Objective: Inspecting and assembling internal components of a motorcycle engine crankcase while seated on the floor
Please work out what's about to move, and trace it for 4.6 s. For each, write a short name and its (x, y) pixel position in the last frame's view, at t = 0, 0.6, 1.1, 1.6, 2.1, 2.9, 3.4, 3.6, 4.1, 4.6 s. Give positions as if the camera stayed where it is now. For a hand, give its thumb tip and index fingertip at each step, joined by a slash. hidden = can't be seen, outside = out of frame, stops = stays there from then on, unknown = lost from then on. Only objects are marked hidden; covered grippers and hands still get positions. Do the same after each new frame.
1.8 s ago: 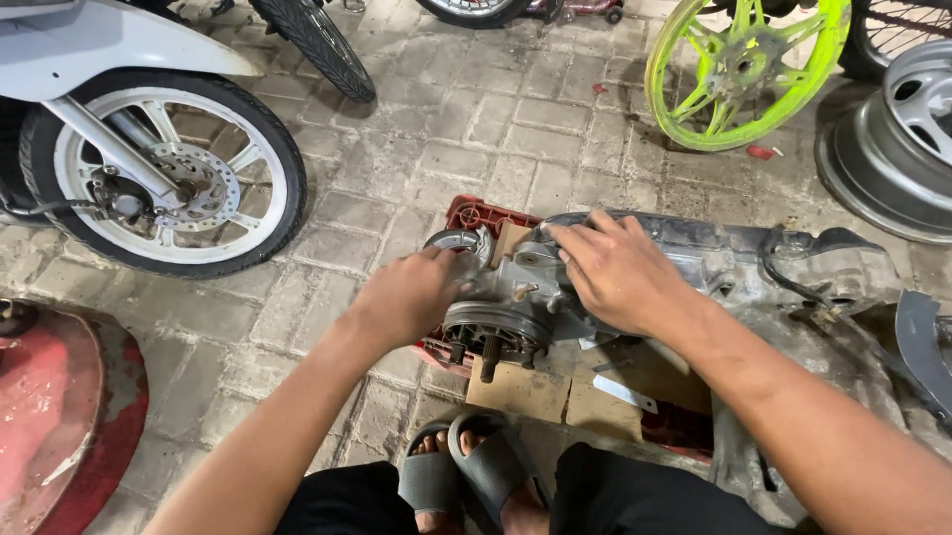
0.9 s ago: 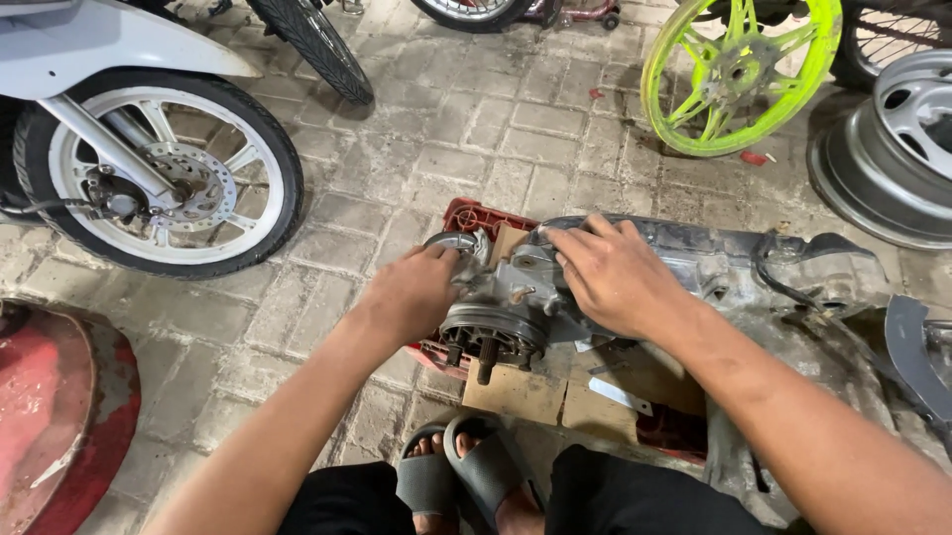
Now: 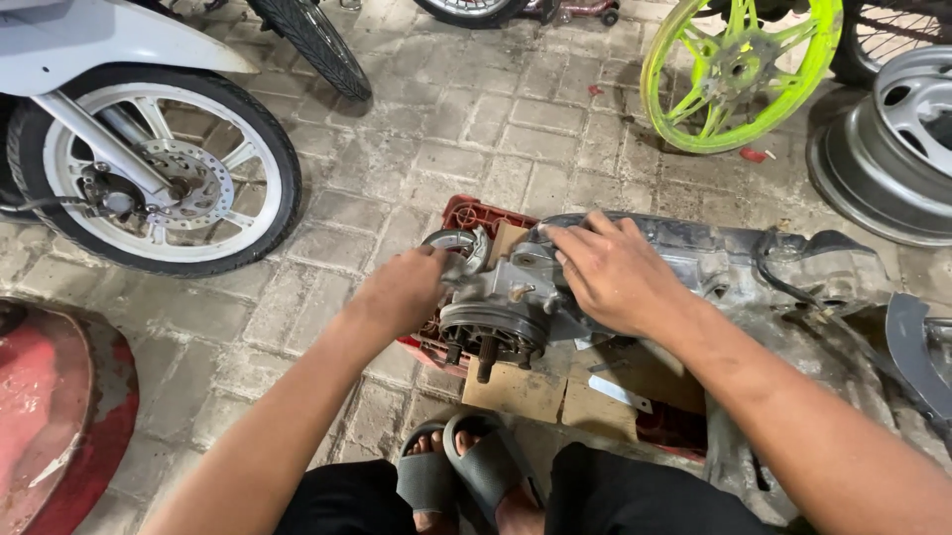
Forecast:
flat metal file: (451, 267) hidden hidden hidden hidden (375, 280) (384, 280) (446, 278) (464, 264) (494, 259)
left hand: (441, 287)/(437, 267) (463, 266)/(470, 239) (463, 265)/(468, 235) (451, 273)/(452, 253) (450, 278)/(455, 261) (424, 288)/(428, 266) (444, 276)/(454, 254) (425, 287)/(431, 271) (449, 285)/(449, 249) (479, 274)/(484, 229)

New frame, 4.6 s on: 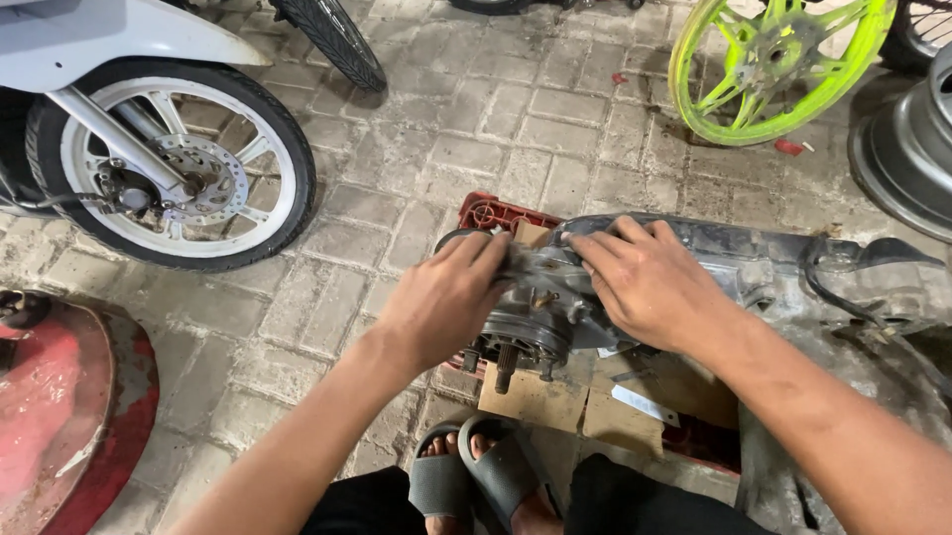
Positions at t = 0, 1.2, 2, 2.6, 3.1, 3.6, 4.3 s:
flat metal file: (513, 267) (505, 291) (450, 291) (408, 292) (406, 294) (415, 291) (384, 300)
left hand: (498, 284)/(503, 236) (498, 304)/(497, 295) (509, 299)/(502, 284) (484, 294)/(487, 285) (489, 296)/(492, 275) (493, 295)/(508, 273) (453, 300)/(461, 283)

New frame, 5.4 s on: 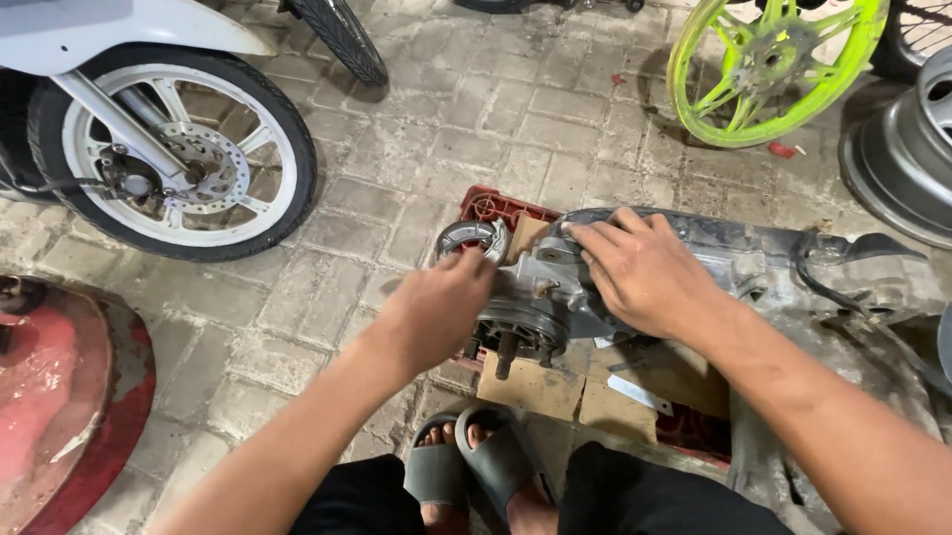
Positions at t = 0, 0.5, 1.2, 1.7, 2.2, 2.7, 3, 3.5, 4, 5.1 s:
flat metal file: hidden (398, 281) (399, 282) (399, 278) (401, 280) (408, 275) (435, 274) (447, 268) (446, 266) (418, 265)
left hand: (463, 293)/(474, 274) (459, 290)/(477, 271) (472, 291)/(488, 269) (469, 289)/(492, 267) (479, 292)/(490, 272) (491, 284)/(503, 264) (512, 288)/(525, 275) (526, 293)/(532, 284) (508, 286)/(522, 274) (402, 181)/(393, 179)
right hand: (589, 253)/(570, 234) (587, 256)/(571, 236) (587, 253)/(571, 234) (588, 250)/(573, 233) (588, 251)/(570, 230) (586, 252)/(570, 234) (589, 253)/(571, 232) (591, 252)/(572, 233) (590, 253)/(572, 233) (707, 344)/(689, 351)

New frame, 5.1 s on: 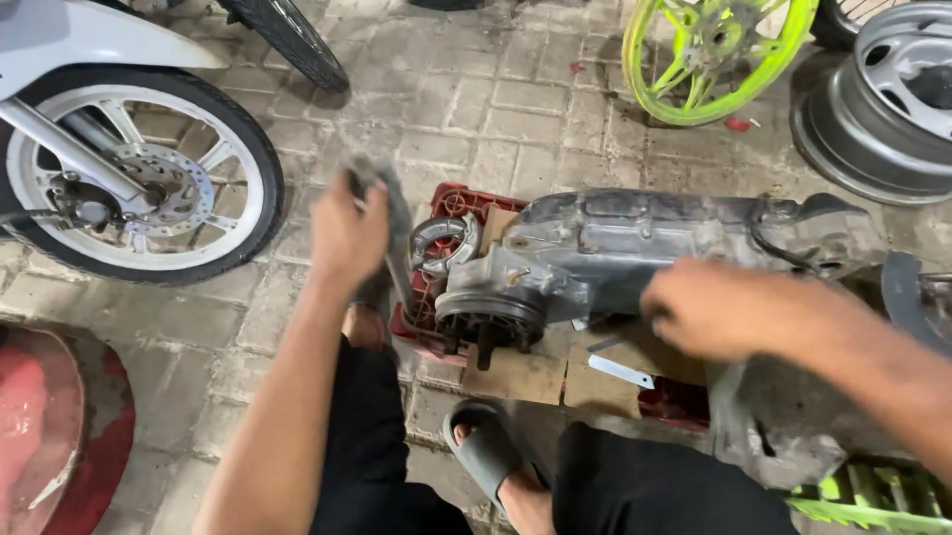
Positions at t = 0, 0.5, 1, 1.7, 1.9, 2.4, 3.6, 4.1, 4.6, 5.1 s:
flat metal file: (396, 267) (435, 297) (434, 299) (437, 254) stops
dark piece of sandpaper: hidden (605, 348) (587, 347) (600, 251) (569, 237) (559, 232) (544, 230) (545, 212) stops
left hand: (376, 188)/(367, 186) (448, 236)/(430, 237) (450, 243)/(426, 228) (532, 221)/(538, 194) (535, 229)/(543, 211) (536, 227)/(539, 215) (526, 222)/(535, 216) stops
right hand: (675, 323)/(661, 332) (632, 350)/(638, 359) (625, 356)/(632, 366) (592, 256)/(579, 251) (581, 259)/(571, 254) (564, 247)/(560, 243) (562, 250)/(554, 242) (572, 253)/(568, 234) (573, 255)/(573, 237) (582, 260)/(578, 238)

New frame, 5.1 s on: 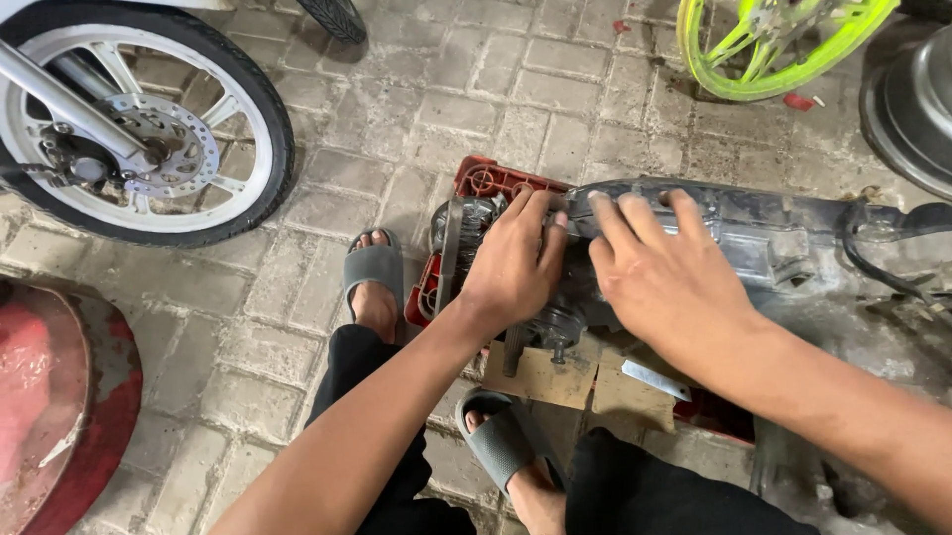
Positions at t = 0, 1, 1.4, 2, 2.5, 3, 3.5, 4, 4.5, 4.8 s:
dark piece of sandpaper: (585, 211) (582, 218) (578, 214) (728, 212) (692, 216) (666, 212) (649, 211) (650, 222) (661, 224) (649, 219)
left hand: (560, 223)/(562, 206) (559, 219)/(565, 212) (561, 220)/(565, 208) (559, 227)/(563, 214) (582, 245)/(577, 216) (585, 255)/(576, 226) stops
right hand: (621, 268)/(618, 240) (601, 252)/(612, 258) (592, 252)/(605, 256) (724, 232)/(718, 226) (685, 240)/(682, 224) (661, 229)/(653, 226) (656, 219)/(646, 217) (656, 231)/(648, 235) (663, 242)/(653, 248) (652, 231)/(642, 229)

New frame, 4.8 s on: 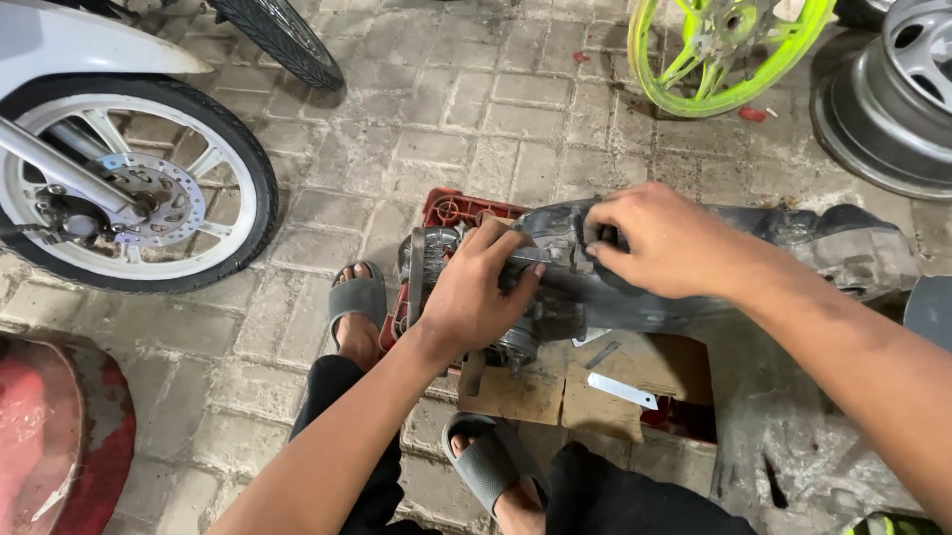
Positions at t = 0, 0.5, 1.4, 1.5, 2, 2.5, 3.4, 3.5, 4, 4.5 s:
dark piece of sandpaper: (599, 235) (597, 218) (626, 206) (635, 203) (667, 184) (646, 211) (631, 230) (628, 232) (626, 262) hidden
right hand: (601, 245)/(595, 244) (604, 232)/(595, 217) (624, 225)/(619, 220) (634, 224)/(622, 215) (657, 201)/(654, 194) (636, 238)/(643, 229) (645, 245)/(650, 235) (642, 245)/(649, 240) (649, 279)/(647, 280) (635, 247)/(643, 267)

